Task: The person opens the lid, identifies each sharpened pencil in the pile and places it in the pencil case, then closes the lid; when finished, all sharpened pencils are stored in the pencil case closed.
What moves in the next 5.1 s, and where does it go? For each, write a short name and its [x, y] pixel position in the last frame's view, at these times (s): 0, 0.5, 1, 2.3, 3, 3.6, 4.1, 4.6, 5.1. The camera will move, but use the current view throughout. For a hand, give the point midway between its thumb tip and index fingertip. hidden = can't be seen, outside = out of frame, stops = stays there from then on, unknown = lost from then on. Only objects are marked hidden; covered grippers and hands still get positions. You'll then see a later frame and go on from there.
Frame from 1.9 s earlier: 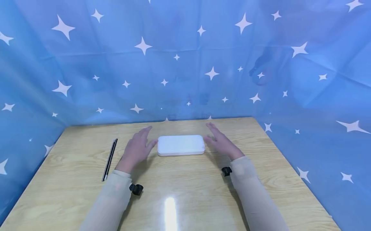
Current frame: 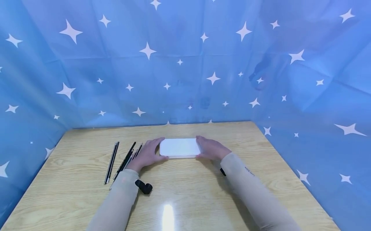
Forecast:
right hand: [200, 147] [194, 149] [194, 148] [194, 148] [194, 149] [194, 149] [194, 149] [192, 150] [189, 150]

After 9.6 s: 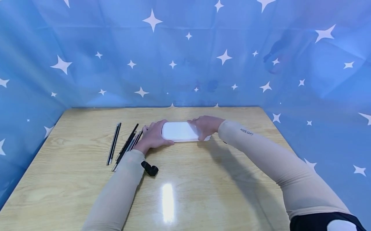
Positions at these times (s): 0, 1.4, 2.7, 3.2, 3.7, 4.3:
right hand: [197, 131] [197, 132] [192, 129] [196, 121] [198, 109] [197, 104]

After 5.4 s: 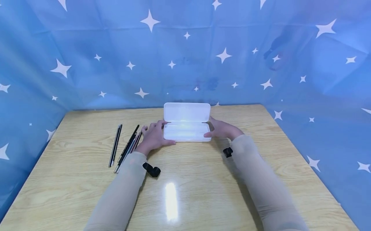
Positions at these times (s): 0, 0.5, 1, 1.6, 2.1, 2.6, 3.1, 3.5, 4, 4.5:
black sharpened pencil: [133, 145] [133, 145] [133, 145] [133, 145] [133, 145] [137, 145] [138, 145] [141, 143] [142, 141] [143, 130]
left hand: [176, 132] [176, 132] [173, 131] [143, 138] [145, 147] [146, 144] [145, 140] [149, 143] [152, 138] [152, 127]
right hand: [210, 124] [208, 132] stops

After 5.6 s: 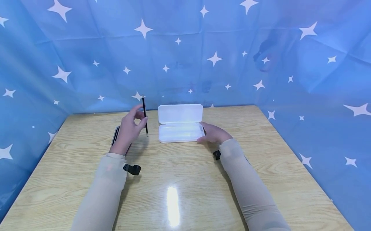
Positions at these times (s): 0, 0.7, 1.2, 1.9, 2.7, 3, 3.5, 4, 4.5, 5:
black sharpened pencil: [145, 116] [148, 112] [158, 111] [160, 115] [176, 119] [181, 126] [183, 129] [181, 131] stops
left hand: [150, 112] [154, 109] [163, 108] [165, 112] [182, 120] [187, 126] [188, 130] [186, 130] [161, 120] [143, 122]

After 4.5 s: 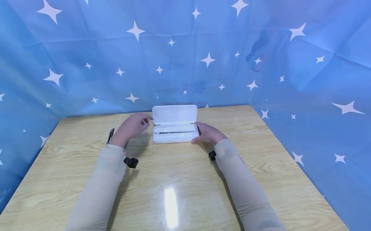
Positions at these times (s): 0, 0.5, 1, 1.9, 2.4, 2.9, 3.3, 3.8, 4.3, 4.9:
red sharpened pencil: [121, 152] [121, 152] [121, 152] [121, 152] [124, 154] [125, 153] [132, 153] [131, 146] [129, 126] [127, 119]
left hand: [155, 121] [137, 124] [135, 130] [138, 134] [141, 134] [136, 148] [140, 147] [142, 140] [136, 119] [131, 111]

